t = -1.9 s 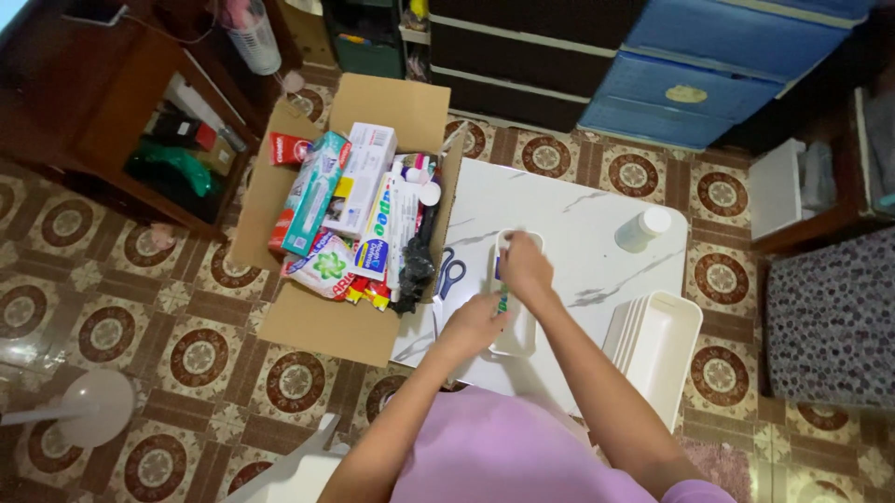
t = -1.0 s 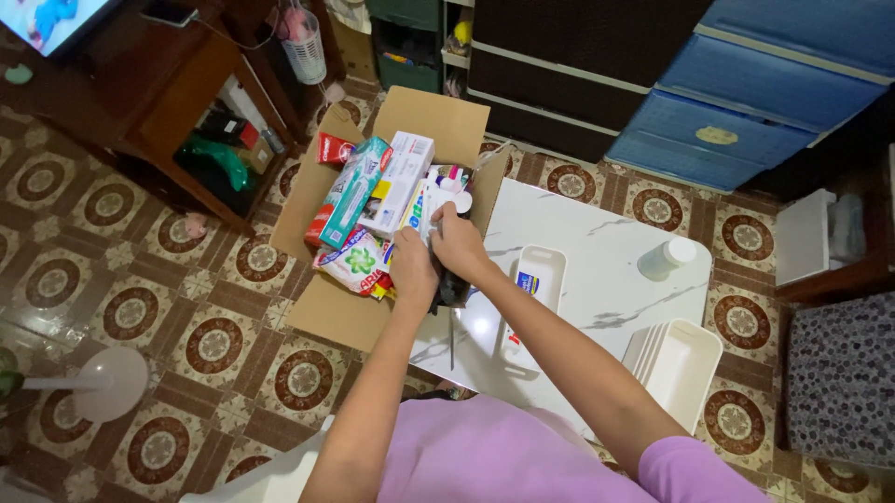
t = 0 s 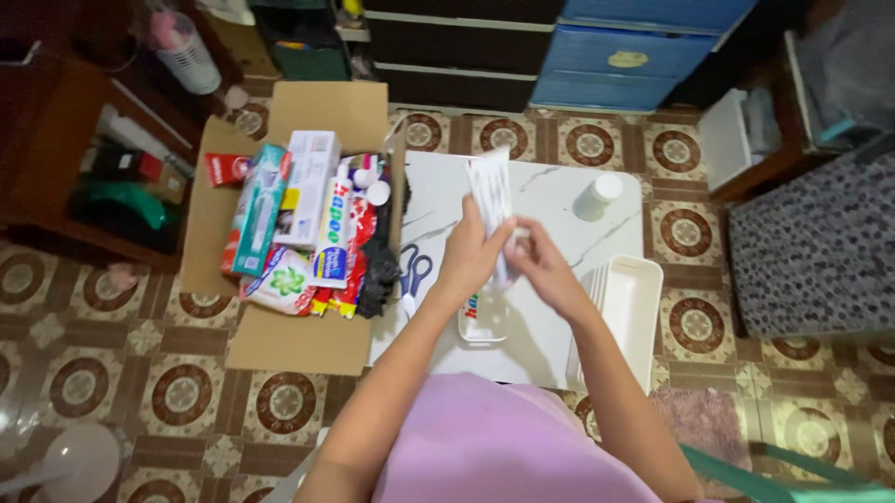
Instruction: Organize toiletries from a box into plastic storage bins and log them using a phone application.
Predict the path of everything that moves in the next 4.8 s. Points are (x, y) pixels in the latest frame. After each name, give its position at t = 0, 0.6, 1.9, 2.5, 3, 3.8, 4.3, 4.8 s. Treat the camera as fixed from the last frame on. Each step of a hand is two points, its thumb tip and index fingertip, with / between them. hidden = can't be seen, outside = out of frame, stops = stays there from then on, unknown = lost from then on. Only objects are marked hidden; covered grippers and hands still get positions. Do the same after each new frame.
white Hapee toothpaste tube: (494, 210) (495, 279) (456, 273) stops
white Hapee toothpaste tube: (336, 226) (336, 226) (336, 226) (334, 231) (360, 190) (484, 282) (481, 277) (483, 273)
left hand: (509, 220)/(484, 201) (500, 281)/(473, 258) (362, 200)/(357, 189) (338, 264)/(303, 243) (356, 204)/(335, 178) (483, 312)/(464, 270) (470, 313)/(470, 286) (473, 313)/(470, 286)
right hand: (510, 244)/(507, 223) (502, 316)/(502, 290) (403, 215)/(391, 197) (329, 238)/(316, 229) (369, 190)/(345, 164) (478, 301)/(463, 290) (479, 299)/(474, 285) (482, 295)/(478, 280)

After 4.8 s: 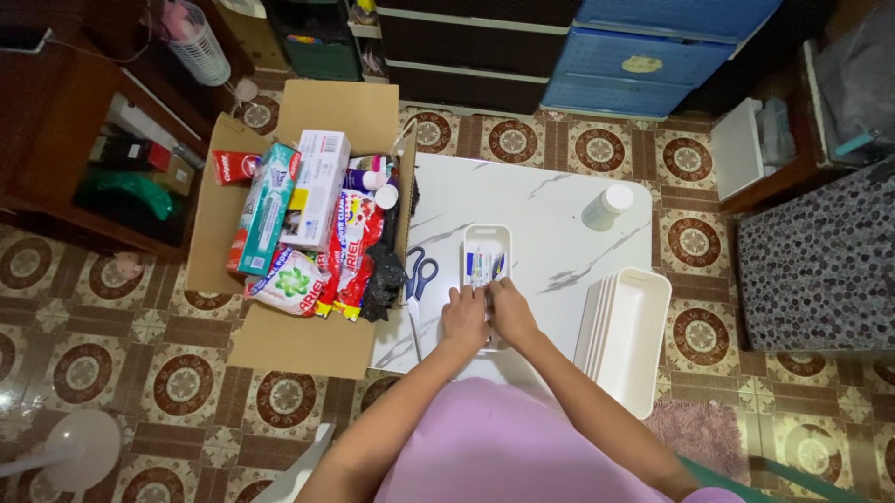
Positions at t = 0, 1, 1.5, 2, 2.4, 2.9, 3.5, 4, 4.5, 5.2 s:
white Hapee toothpaste tube: (492, 282) (484, 303) stops
small red toothpaste tube: (386, 198) (359, 195) (447, 209) (472, 274) (476, 273) (472, 269) (478, 267) (499, 250) (473, 269) (438, 270)
left hand: (483, 325)/(480, 297) (347, 246)/(346, 236) (447, 212)/(463, 220) (478, 287)/(465, 283) (481, 299)/(472, 282) (484, 303)/(472, 271) (478, 287)/(474, 278) (484, 260)/(481, 236) (471, 296)/(467, 290) (375, 182)/(375, 170)
right hand: (492, 306)/(488, 291) (384, 210)/(375, 204) (470, 238)/(470, 215) (519, 311)/(514, 298) (501, 331)/(498, 306) (489, 340)/(493, 308) (499, 324)/(497, 304) (506, 275)/(522, 242) (492, 306)/(472, 289) (458, 249)/(452, 241)

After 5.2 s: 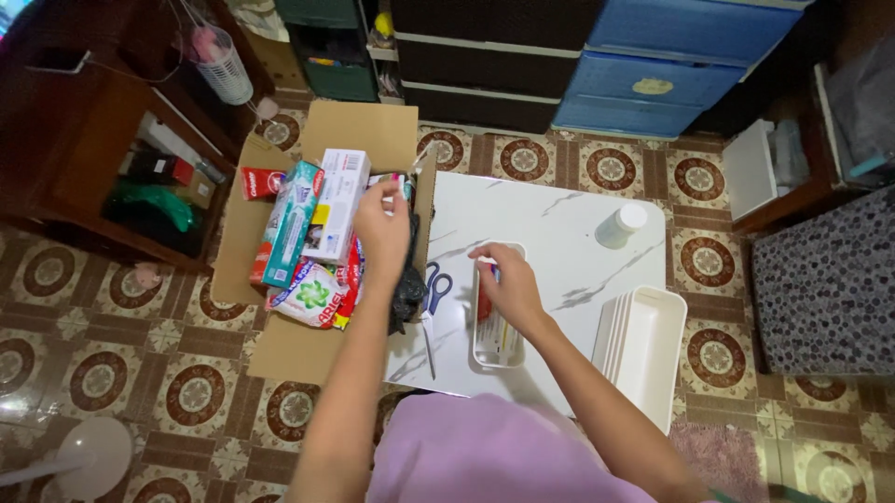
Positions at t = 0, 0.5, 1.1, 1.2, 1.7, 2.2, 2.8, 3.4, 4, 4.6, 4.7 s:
red and purple Colgate tube: (392, 196) (396, 204) (408, 166) (439, 193) (526, 286) (508, 277) (486, 287) (458, 298) stops
red and purple Colgate tube: (263, 183) (263, 183) (263, 183) (263, 183) (263, 183) (263, 183) (263, 183) (263, 183) (269, 180) (296, 137) (343, 146)
teal and red Colgate box: (288, 225) (288, 225) (288, 225) (288, 225) (288, 225) (288, 225) (288, 225) (267, 234) (285, 224) (328, 223) (324, 219)
left hand: (400, 196)/(400, 185) (397, 204)/(398, 195) (419, 151)/(404, 141) (449, 164)/(435, 157) (513, 252)/(512, 251) (498, 308)/(502, 280) (463, 255)/(467, 232) (303, 270)/(255, 245) (299, 263)/(268, 232) (336, 271)/(316, 235) (334, 267)/(320, 235)
right hand: (479, 263)/(473, 255) (424, 246)/(415, 239) (474, 219)/(473, 201) (496, 219)/(492, 202) (524, 292)/(539, 265) (509, 303)/(512, 278) (469, 255)/(469, 232) (280, 189)/(275, 175) (277, 194)/(268, 161) (294, 143)/(307, 120) (344, 147)/(361, 129)

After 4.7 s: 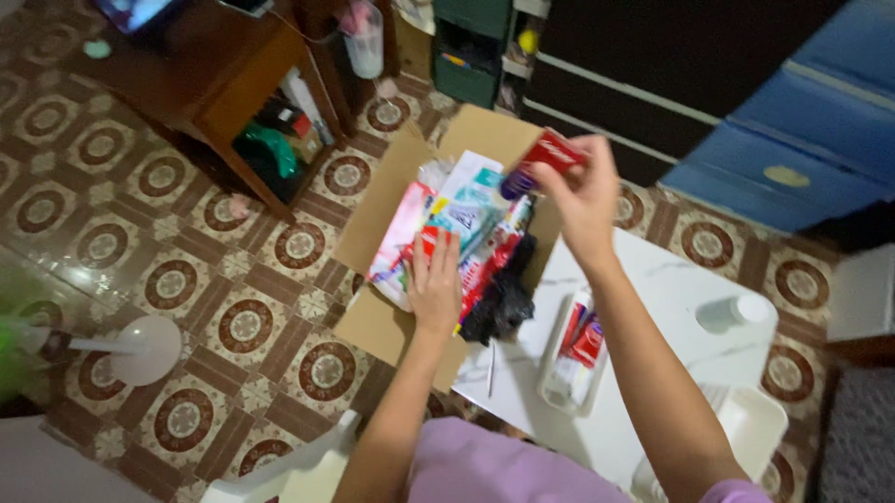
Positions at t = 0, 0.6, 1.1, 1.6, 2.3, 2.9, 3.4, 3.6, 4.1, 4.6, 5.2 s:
white plastic storage bin: (576, 352) (576, 352) (576, 352) (576, 352) (587, 356) (575, 356) (643, 450) outside outside outside outside
red and purple Colgate tube: (540, 165) (647, 323) (594, 355) (585, 357) outside stops
teal and red Colgate box: (460, 221) (468, 220) (509, 251) (509, 251) (509, 251) (509, 251) (509, 251) (509, 251) hidden hidden hidden
left hand: (453, 270)/(454, 235) (468, 268)/(470, 246) (598, 358)/(616, 342) (602, 370)/(597, 330) (584, 349)/(569, 317) (552, 343)/(548, 338) (643, 420)/(624, 424) outside outside outside outside
right hand: (539, 166)/(560, 152) (669, 314)/(683, 305) (606, 349)/(628, 338) (605, 381)/(621, 355) (609, 388)/(606, 376) (609, 390)/(605, 373) outside/(677, 477) outside outside outside outside

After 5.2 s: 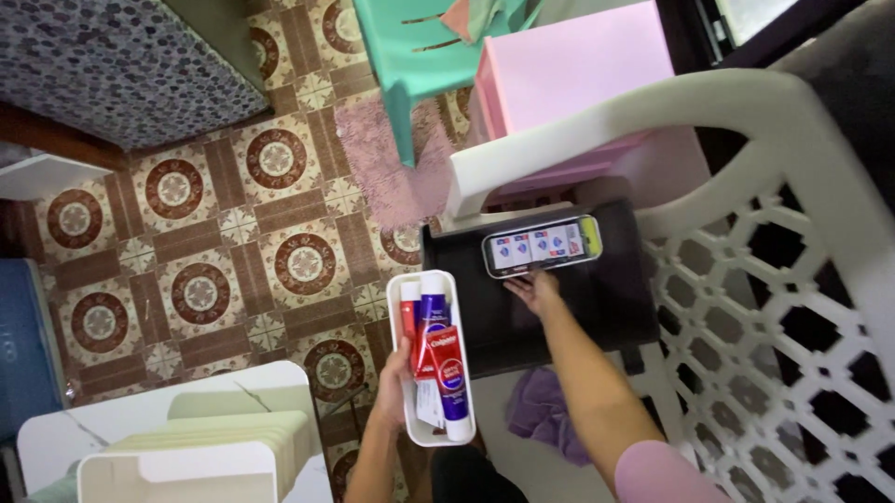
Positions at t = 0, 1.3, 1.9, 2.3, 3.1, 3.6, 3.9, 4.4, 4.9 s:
white plastic storage bin: (431, 358) (458, 349) (503, 310) (508, 305) (537, 298) (547, 285) stops
red and purple Colgate tube: (449, 377) (449, 377) (449, 377) (449, 377) (449, 377) (449, 377) (566, 290) (567, 286) (556, 302)
white bin of soap boxes: (541, 246) (568, 285) (590, 281) stops
left hand: (408, 338)/(434, 344) (442, 326)/(461, 336) (489, 290)/(496, 286) (497, 290)/(491, 284) (520, 285)/(525, 295) (525, 296)/(521, 293) (500, 330)/(496, 316) (471, 337)/(473, 322) (470, 338)/(472, 324)
right hand: (530, 269)/(523, 265) (576, 281)/(584, 273) (547, 291)/(536, 283) (533, 300)/(528, 287) (524, 368)/(530, 375) (523, 360)/(524, 358) (551, 305)/(564, 294) (559, 301)/(579, 285) (542, 312)/(548, 298)

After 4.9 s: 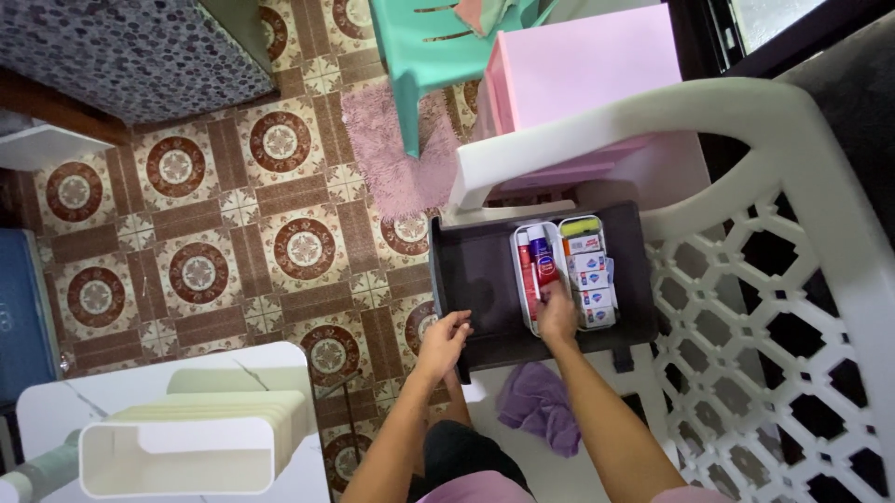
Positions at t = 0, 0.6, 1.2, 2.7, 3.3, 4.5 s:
red and purple Colgate tube: (552, 293) (554, 290) (513, 336) hidden hidden hidden
left hand: (466, 325)/(468, 312) (468, 327)/(470, 313) (370, 387)/(371, 360) outside outside outside
right hand: (538, 303)/(545, 289) (535, 301)/(547, 288) (359, 349)/(353, 341) outside outside outside/(118, 424)

